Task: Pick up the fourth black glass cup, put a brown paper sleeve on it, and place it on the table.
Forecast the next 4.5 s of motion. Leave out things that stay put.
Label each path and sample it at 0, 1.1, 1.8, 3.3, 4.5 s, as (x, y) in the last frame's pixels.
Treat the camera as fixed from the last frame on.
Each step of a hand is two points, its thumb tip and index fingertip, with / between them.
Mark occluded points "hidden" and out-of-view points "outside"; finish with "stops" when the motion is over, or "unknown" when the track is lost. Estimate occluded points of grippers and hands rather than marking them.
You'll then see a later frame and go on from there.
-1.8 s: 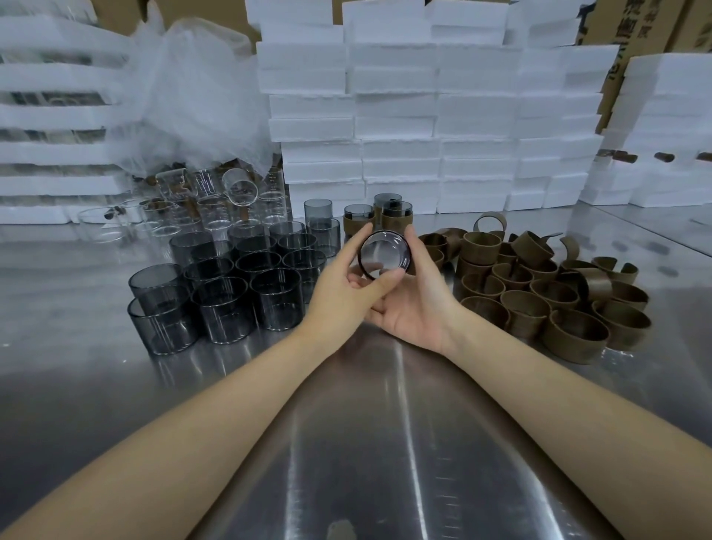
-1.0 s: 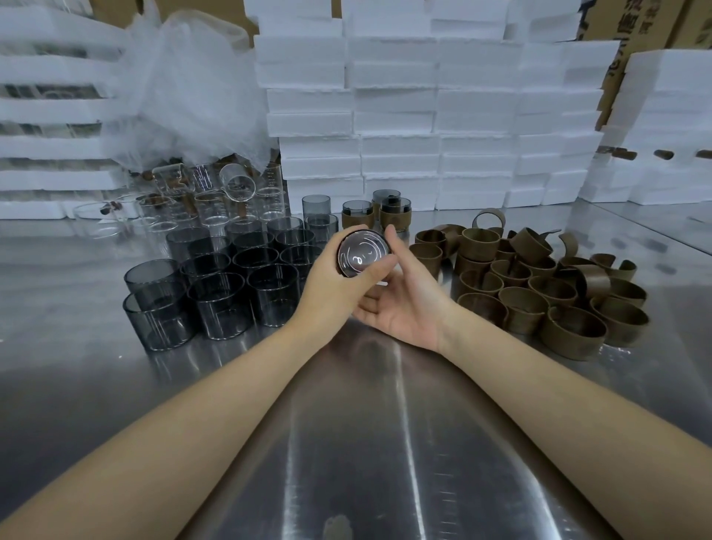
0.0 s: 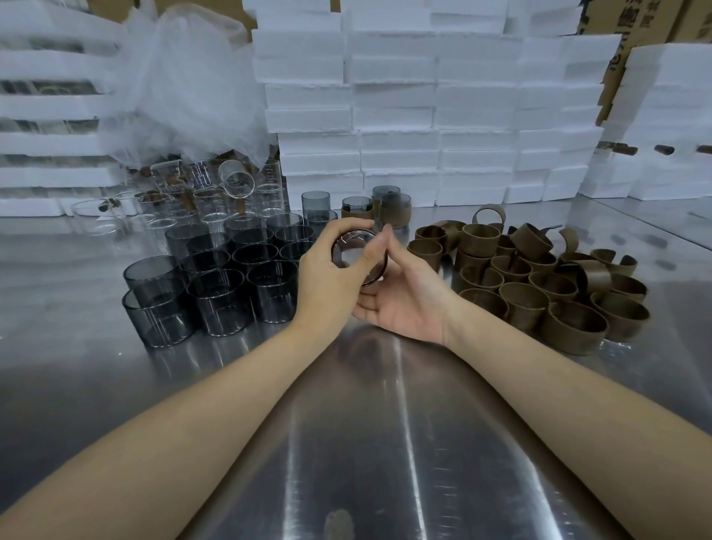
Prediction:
black glass cup: (359, 256) (363, 262) (376, 243) (388, 257) (378, 252)
left hand: (386, 236)/(376, 225) (329, 224)/(333, 212) (384, 242)/(386, 243) (394, 256)/(382, 212) (401, 260)/(381, 233)
right hand: (380, 224)/(344, 257) (352, 271)/(351, 254) (388, 224)/(376, 225) (374, 258)/(374, 253) (381, 274)/(376, 246)

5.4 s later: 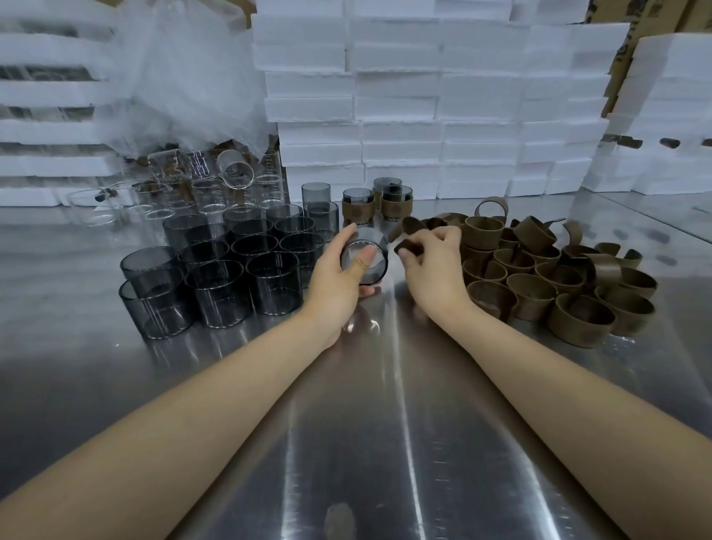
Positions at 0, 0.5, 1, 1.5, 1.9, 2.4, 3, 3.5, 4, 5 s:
black glass cup: (365, 257) (366, 254) (373, 243) (374, 246) (370, 248) (380, 246) (394, 249) (391, 247) (391, 242) (373, 249)
brown paper sleeve: (407, 236) (386, 225) (374, 223) (376, 226) (375, 233) (384, 229) (400, 228) (395, 231) (395, 230) (373, 250)
left hand: (372, 241)/(354, 219) (366, 249)/(357, 229) (369, 243)/(377, 226) (372, 255)/(373, 225) (366, 259)/(359, 225) (371, 258)/(370, 227) (381, 233)/(385, 248) (373, 238)/(382, 239) (374, 237)/(382, 236) (376, 282)/(364, 230)
right hand: (405, 249)/(405, 242) (381, 238)/(392, 234) (371, 255)/(376, 203) (402, 239)/(384, 211) (398, 246)/(378, 216) (403, 237)/(386, 213) (412, 218)/(382, 228) (413, 224)/(393, 210) (413, 225)/(391, 213) (397, 233)/(378, 218)

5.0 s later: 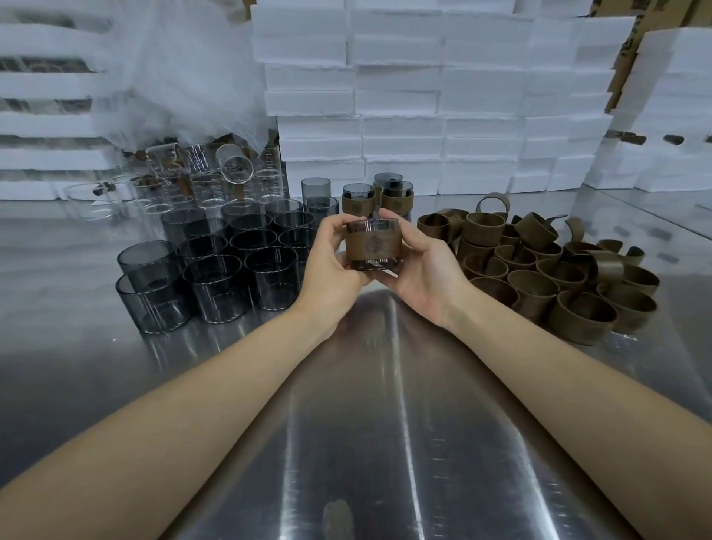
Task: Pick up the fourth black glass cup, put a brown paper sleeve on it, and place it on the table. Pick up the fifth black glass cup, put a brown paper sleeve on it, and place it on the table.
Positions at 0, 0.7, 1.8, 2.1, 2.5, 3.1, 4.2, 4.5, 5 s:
black glass cup: (373, 244) (366, 246) (381, 206) stops
brown paper sleeve: (373, 245) (366, 247) (381, 211) stops
black glass cup: (298, 245) (298, 245) (298, 245) (297, 248) (369, 255) (387, 236) (376, 251) (368, 259) (375, 246)
left hand: (376, 278)/(364, 225) (365, 282)/(357, 225) (353, 261)/(368, 231) (361, 270)/(339, 233) (368, 240)/(346, 214) (370, 236)/(377, 226) (367, 224)/(364, 223) (386, 237)/(360, 224) (396, 265)/(368, 227)
right hand: (397, 228)/(378, 214) (362, 252)/(368, 213) (377, 275)/(359, 270) (379, 278)/(360, 273) (370, 279)/(380, 235) (359, 262)/(393, 217) (366, 270)/(363, 221) (376, 274)/(356, 224) (364, 269)/(364, 224)

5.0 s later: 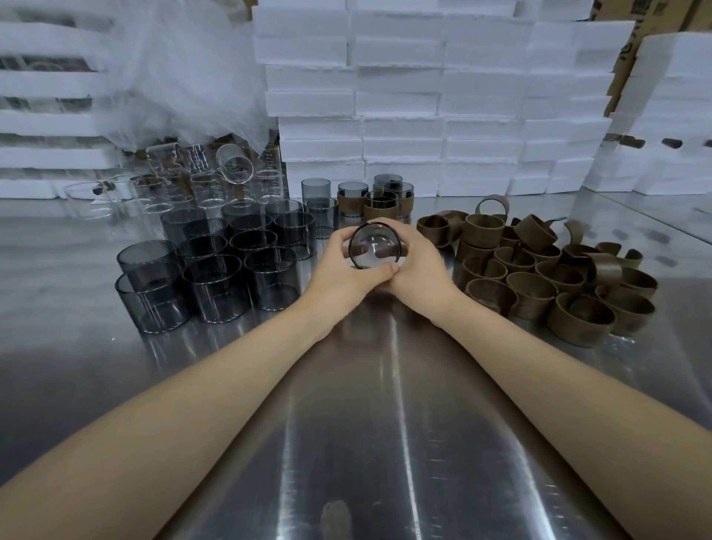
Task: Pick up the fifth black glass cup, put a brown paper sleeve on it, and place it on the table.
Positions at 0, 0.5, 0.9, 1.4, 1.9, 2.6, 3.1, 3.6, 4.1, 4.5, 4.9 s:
black glass cup: (375, 247) (389, 241) (381, 241) (376, 240) (374, 241) (361, 245) (363, 245) (387, 243) (366, 259) (367, 257) (372, 247)
left hand: (395, 266)/(368, 228) (386, 256)/(394, 228) (344, 234)/(365, 227) (401, 252)/(381, 208) (375, 218)/(387, 213) (388, 225)/(373, 220) (340, 206)/(366, 213) (400, 252)/(403, 215) (342, 215)/(369, 228) (327, 220)/(372, 236) (389, 240)/(395, 242)
right hand: (363, 269)/(364, 225) (374, 280)/(378, 227) (361, 279)/(371, 223) (388, 213)/(345, 254) (385, 216)/(345, 261) (380, 217)/(351, 261) (366, 229)/(338, 259) (378, 245)/(375, 239) (364, 296)/(366, 253) (372, 295)/(363, 235) (395, 274)/(375, 216)

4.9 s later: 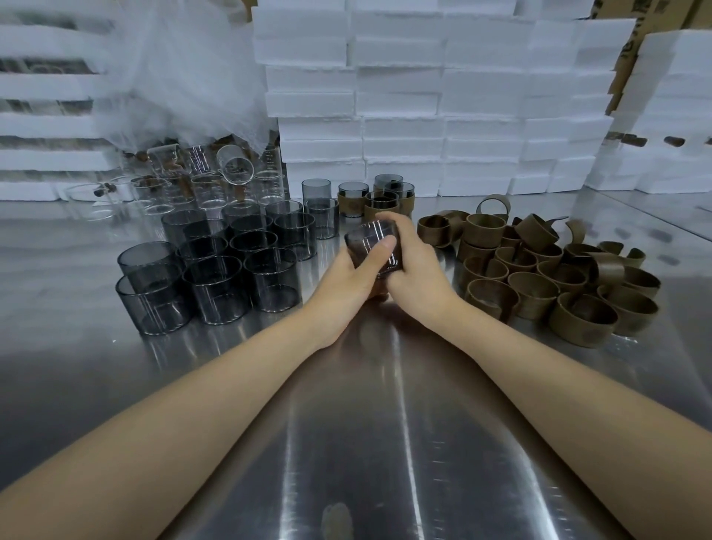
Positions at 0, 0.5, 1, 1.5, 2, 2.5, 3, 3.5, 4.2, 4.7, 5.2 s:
black glass cup: (373, 247) (360, 243) (393, 254) (377, 233) (365, 248) (366, 256) (372, 248) (362, 254) (364, 251) (364, 250) (371, 249)
brown paper sleeve: (485, 271) (485, 271) (485, 271) (485, 271) (485, 271) (485, 271) (485, 271) (485, 271) (442, 280) (411, 287) (410, 307)
left hand: (390, 240)/(395, 242) (383, 226)/(364, 235) (398, 246)/(407, 243) (347, 220)/(354, 214) (366, 227)/(338, 210) (325, 222)/(376, 240) (392, 239)/(345, 213) (374, 232)/(350, 220) (361, 232)/(370, 234) (359, 235)/(359, 227) (369, 239)/(361, 219)
right hand: (396, 274)/(375, 216) (397, 242)/(375, 236) (421, 212)/(371, 224) (356, 263)/(383, 217) (354, 279)/(370, 234) (370, 295)/(374, 238) (373, 293)/(371, 242) (395, 263)/(400, 239) (419, 264)/(412, 255) (420, 261)/(396, 261) (402, 291)/(392, 288)

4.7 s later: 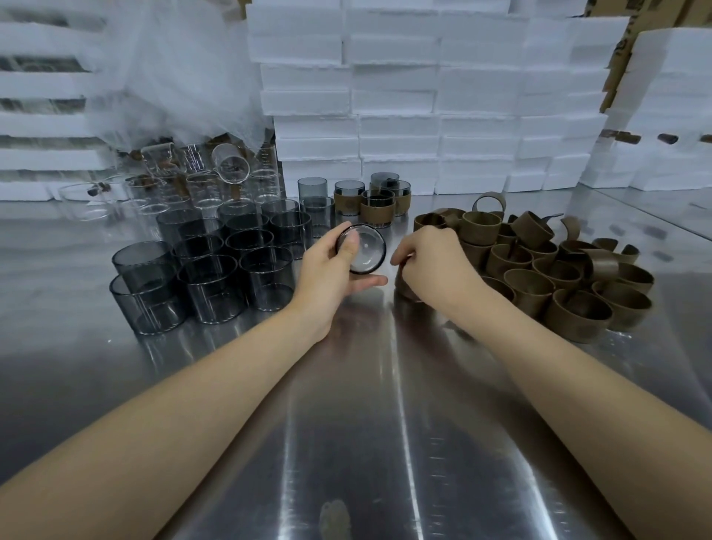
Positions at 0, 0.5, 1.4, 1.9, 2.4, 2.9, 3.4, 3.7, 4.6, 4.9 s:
black glass cup: (360, 248) (367, 247) (381, 248) (380, 255) (383, 248) (392, 238) (377, 240) (380, 242) (381, 248) (370, 244)
brown paper sleeve: (407, 285) (406, 304) (386, 228) (395, 242) (395, 234) (397, 219) (383, 215) (384, 224) (384, 245) (373, 244)
left hand: (355, 233)/(356, 225) (365, 237)/(357, 217) (381, 252)/(386, 226) (371, 266)/(373, 227) (372, 254)/(378, 222) (370, 228)/(381, 222) (355, 208)/(373, 234) (357, 213)/(375, 225) (376, 283)/(366, 214) (364, 278)/(360, 218)
right hand: (416, 259)/(393, 259) (399, 288)/(388, 286) (401, 235)/(425, 251) (402, 248)/(424, 251) (388, 228)/(416, 236) (406, 209)/(375, 220) (408, 201)/(373, 216) (403, 208)/(380, 220) (398, 222)/(380, 216) (395, 223)/(378, 209)

